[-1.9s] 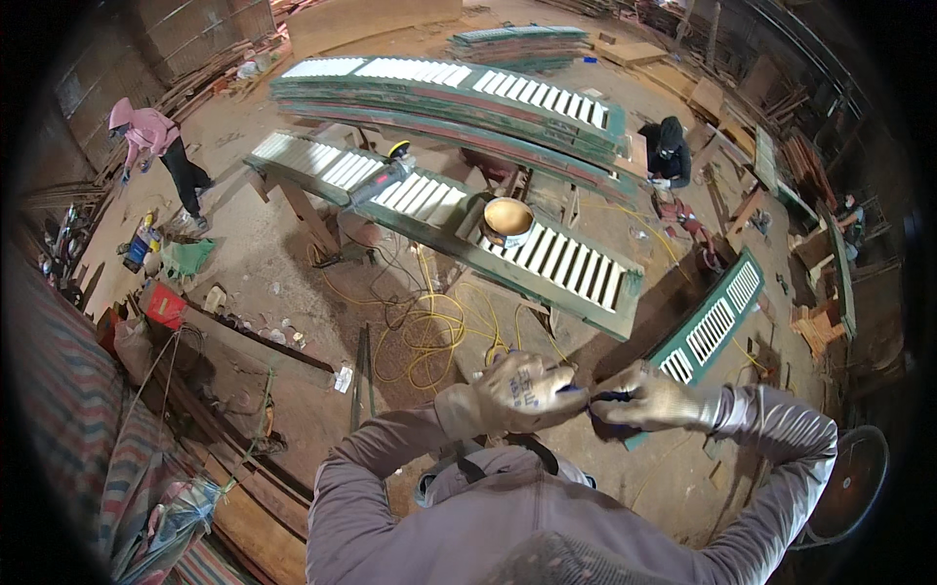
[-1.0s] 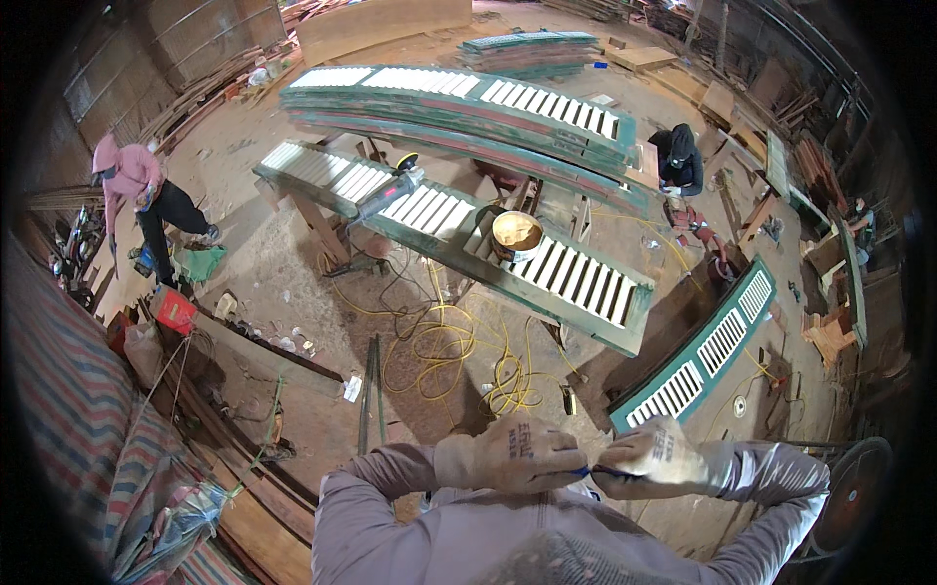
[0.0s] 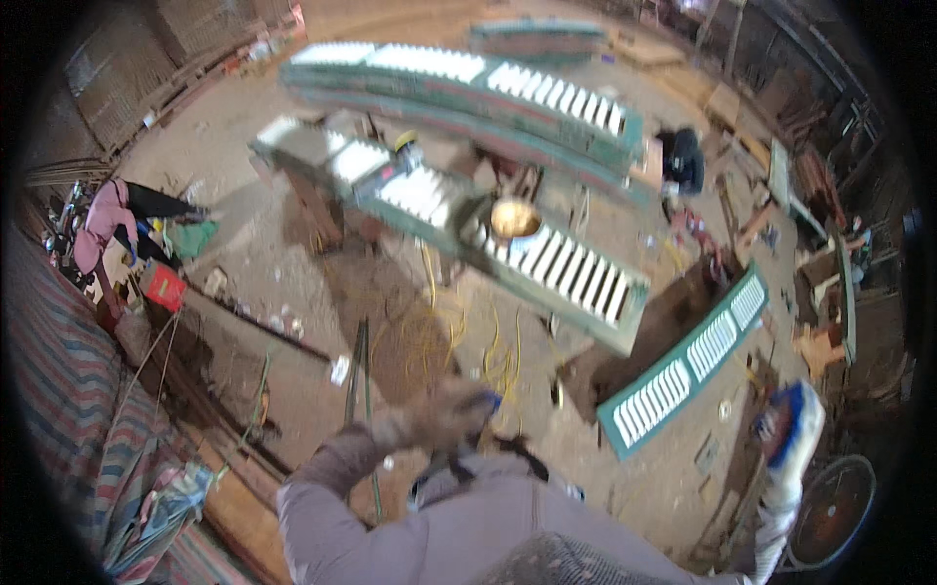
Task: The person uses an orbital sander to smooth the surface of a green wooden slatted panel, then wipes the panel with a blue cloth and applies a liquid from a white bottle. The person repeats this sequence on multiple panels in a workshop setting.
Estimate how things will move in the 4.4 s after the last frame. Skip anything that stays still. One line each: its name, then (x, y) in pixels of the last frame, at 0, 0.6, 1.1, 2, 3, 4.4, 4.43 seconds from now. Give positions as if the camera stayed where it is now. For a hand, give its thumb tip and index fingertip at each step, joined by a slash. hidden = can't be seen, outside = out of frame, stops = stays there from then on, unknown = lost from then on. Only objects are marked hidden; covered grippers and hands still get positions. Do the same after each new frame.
white glue bottle with red nozzle: (773, 426) (548, 373) (548, 382) (641, 422) (656, 401) (695, 408) (695, 408)
left hand: (487, 414)/(492, 394) (553, 343)/(565, 321) (559, 354)/(559, 341) (570, 330)/(571, 337) (501, 231)/(490, 221) (605, 332)/(579, 334) (605, 330)/(578, 336)
right hand: (781, 403)/(765, 399) (523, 418)/(575, 353) (526, 402)/(561, 359) (621, 427)/(637, 409) (640, 395)/(653, 396) (683, 405)/(690, 405) (683, 405)/(690, 405)

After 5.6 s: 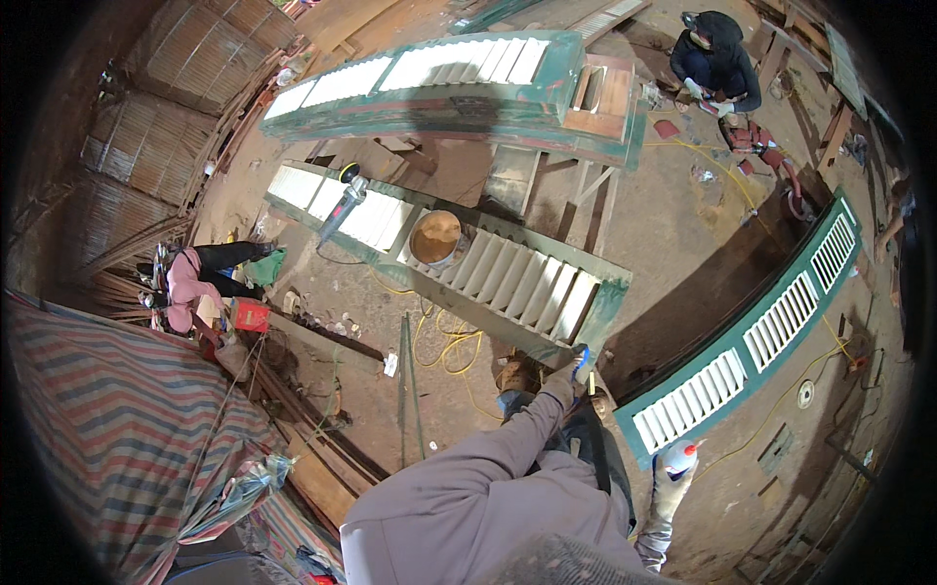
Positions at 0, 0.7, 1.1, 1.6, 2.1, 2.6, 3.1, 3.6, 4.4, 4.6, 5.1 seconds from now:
white glue bottle with red nozzle: (678, 458) (670, 456) (660, 468) (663, 466) (666, 464) (669, 462) (616, 399) (599, 381) (602, 388) stops
left hand: (586, 365)/(579, 370) (599, 360)/(582, 349) (588, 357)/(580, 365) (568, 351)/(572, 360) (568, 372)/(544, 352) (581, 403)/(584, 362) (542, 393)/(543, 370) (485, 376)/(481, 370) (477, 367)/(472, 363) (477, 366)/(472, 362) (472, 367)/(463, 361)
right hand: (659, 459)/(687, 445) (650, 454)/(676, 439) (638, 463)/(661, 457) (641, 463)/(663, 456) (643, 462)/(666, 454) (649, 457)/(669, 453) (603, 412)/(631, 391) (589, 393)/(616, 370) (591, 395)/(620, 379) (595, 399)/(624, 385) (589, 400)/(621, 388)

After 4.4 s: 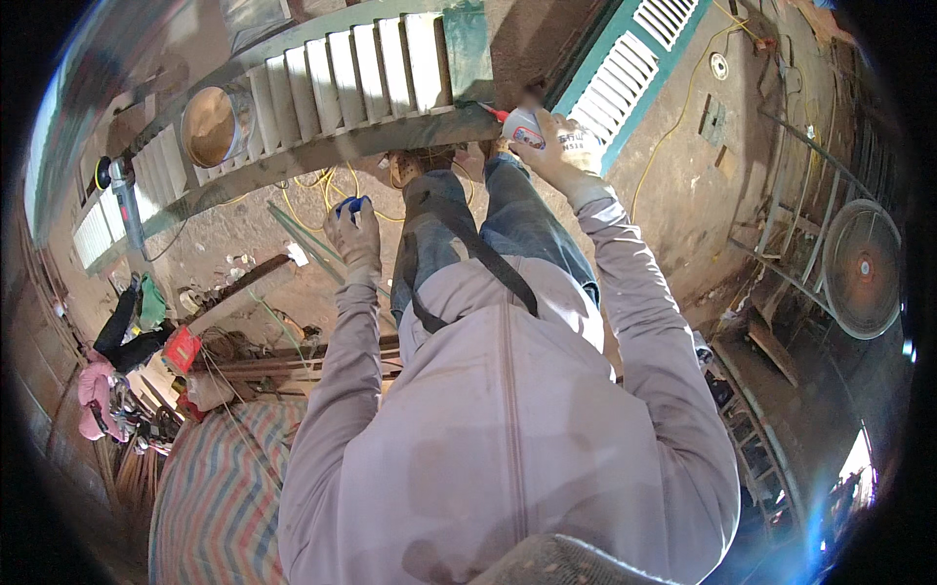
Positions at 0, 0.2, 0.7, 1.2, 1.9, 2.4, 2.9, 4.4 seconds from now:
white glue bottle with red nozzle: (523, 130) (530, 132) (524, 137) (536, 116) (503, 112) (480, 92) (491, 119) (527, 142)
left hand: (366, 203)/(358, 203) (365, 202)/(357, 202) (361, 205)/(348, 206) (292, 200)/(284, 198) (230, 128)/(215, 119) (241, 129)/(223, 120) (238, 126)/(212, 112) (237, 112)/(220, 115)
right hand: (516, 146)/(537, 110) (523, 147)/(546, 113) (516, 151)/(543, 118) (511, 128)/(548, 101) (483, 116)/(510, 86) (468, 112)/(495, 78) (483, 126)/(507, 92) (506, 148)/(533, 123)

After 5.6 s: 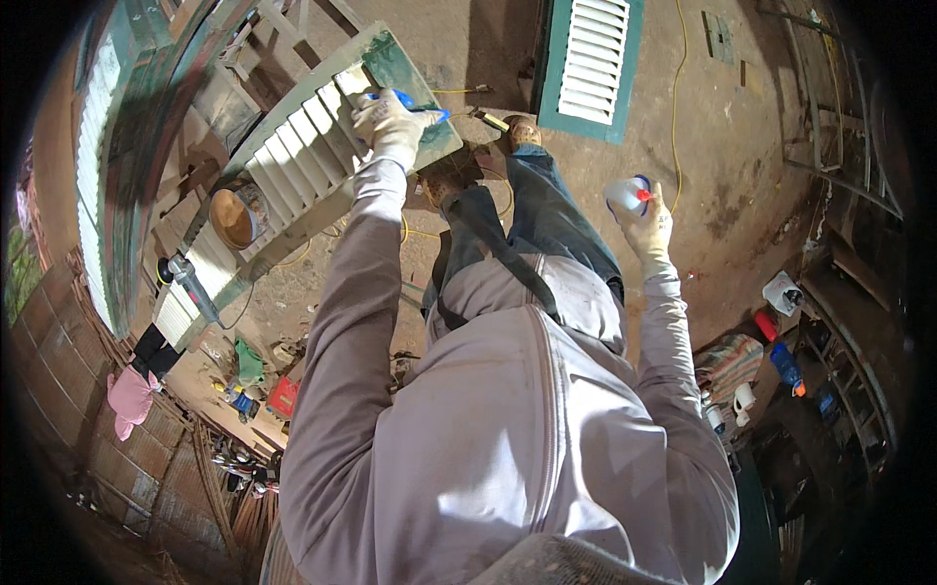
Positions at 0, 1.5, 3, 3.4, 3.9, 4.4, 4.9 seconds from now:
white glue bottle with red nozzle: (627, 197) (608, 195) (633, 167) (620, 167) (611, 164) (602, 159) (522, 127)
left hand: (437, 118)/(395, 102) (250, 210)/(240, 218) (424, 129)/(367, 121) (436, 122)/(370, 99) (440, 110)/(380, 99) (438, 108)/(369, 102) (429, 120)/(383, 105)
right hand: (613, 202)/(639, 190) (594, 202)/(621, 181) (620, 174)/(641, 159) (611, 176)/(632, 154) (601, 173)/(623, 150) (590, 167)/(609, 140) (513, 148)/(520, 109)

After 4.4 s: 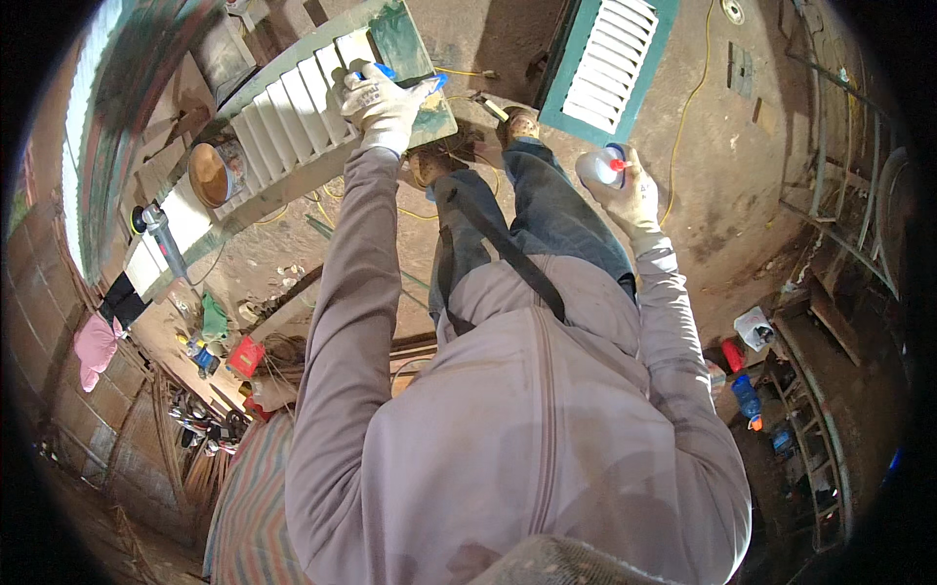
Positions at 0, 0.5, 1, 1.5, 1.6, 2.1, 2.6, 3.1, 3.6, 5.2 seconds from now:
white glue bottle with red nozzle: (600, 170) (524, 122) (506, 127) (489, 123) (488, 124) (463, 128) (469, 127) (509, 122) (418, 92) (260, 183)
left hand: (439, 87)/(369, 70) (428, 98)/(382, 75) (469, 181)/(453, 146) (420, 215)/(412, 216) (418, 212)/(410, 212) (419, 209)/(407, 204) (417, 208)/(406, 204) (396, 215)/(392, 220) (372, 242)/(371, 235) (357, 332)/(367, 325)
right hand: (587, 176)/(611, 152) (510, 142)/(525, 103) (498, 152)/(514, 109) (478, 147)/(500, 102) (479, 145)/(499, 102) (460, 144)/(475, 111) (462, 145)/(481, 109) (493, 142)/(517, 102) (403, 108)/(424, 70) (264, 200)/(248, 166)

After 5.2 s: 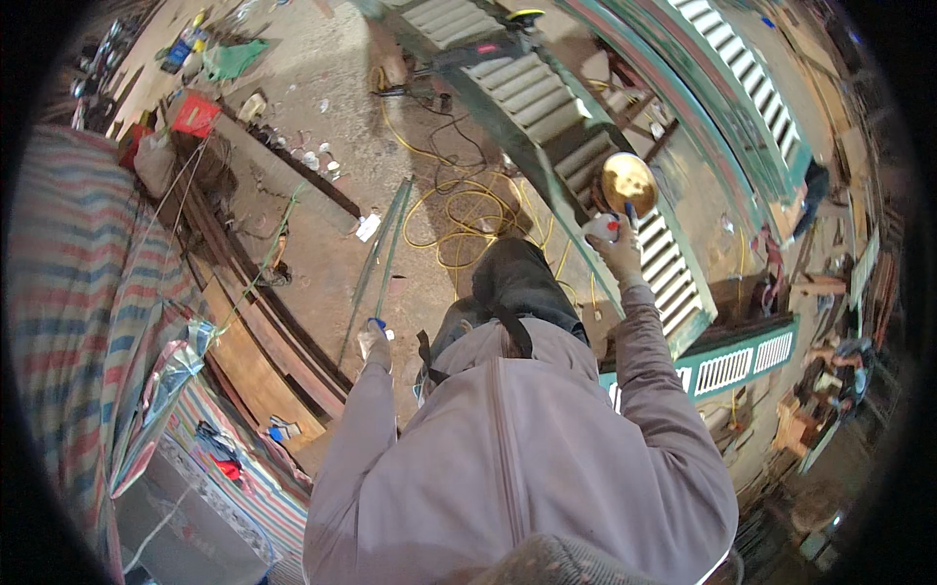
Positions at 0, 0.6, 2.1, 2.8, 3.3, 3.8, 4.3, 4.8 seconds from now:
white glue bottle with red nozzle: (602, 231) (608, 171) outside outside outside outside outside outside
small round bucket of tan filler powder: (625, 186) (639, 140) outside stops
left hand: (373, 317)/(381, 322) (339, 214)/(339, 224) outside outside outside outside outside outside
right hand: (588, 236)/(612, 214) (594, 177)/(629, 165) outside outside outside outside outside outside

